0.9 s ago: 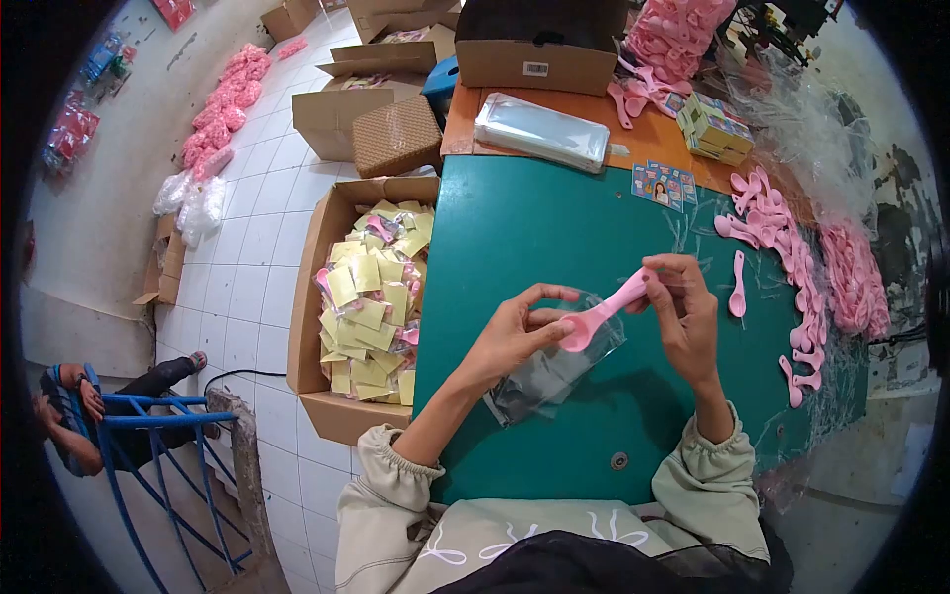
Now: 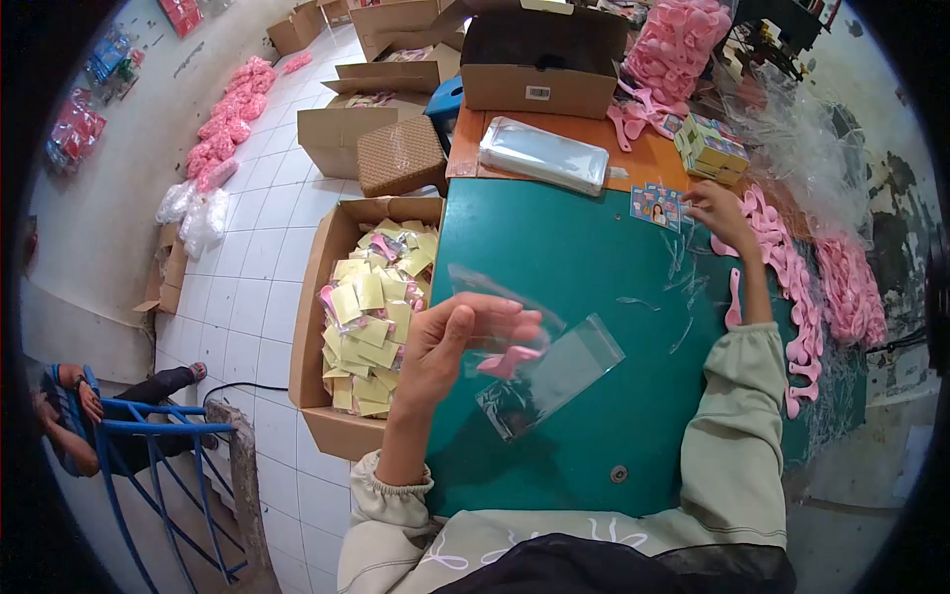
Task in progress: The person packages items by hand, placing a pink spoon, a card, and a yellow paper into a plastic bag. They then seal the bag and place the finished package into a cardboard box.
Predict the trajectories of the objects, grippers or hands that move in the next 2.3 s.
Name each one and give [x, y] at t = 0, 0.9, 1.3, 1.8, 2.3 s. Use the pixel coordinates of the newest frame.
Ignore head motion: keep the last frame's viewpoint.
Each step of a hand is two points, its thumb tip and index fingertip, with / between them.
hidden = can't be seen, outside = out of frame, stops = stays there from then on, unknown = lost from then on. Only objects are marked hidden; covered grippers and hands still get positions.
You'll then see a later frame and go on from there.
pink plastic spoon: [509, 358] [528, 369] [556, 386] [568, 411] [588, 369]
clear plastic bag: [502, 316] [542, 326] [580, 360] [579, 396] [593, 356]
colorful picture card: [655, 206] [678, 224] [609, 353] [597, 382] [586, 349]
left hand: [463, 305]/[511, 309] [526, 312]/[551, 322] [567, 345]/[573, 340] [555, 386]/[554, 320] [533, 359]/[514, 295]
right hand: [687, 216]/[686, 190] [709, 236]/[707, 189] [637, 357]/[629, 323] [610, 380]/[616, 362] [618, 358]/[625, 353]

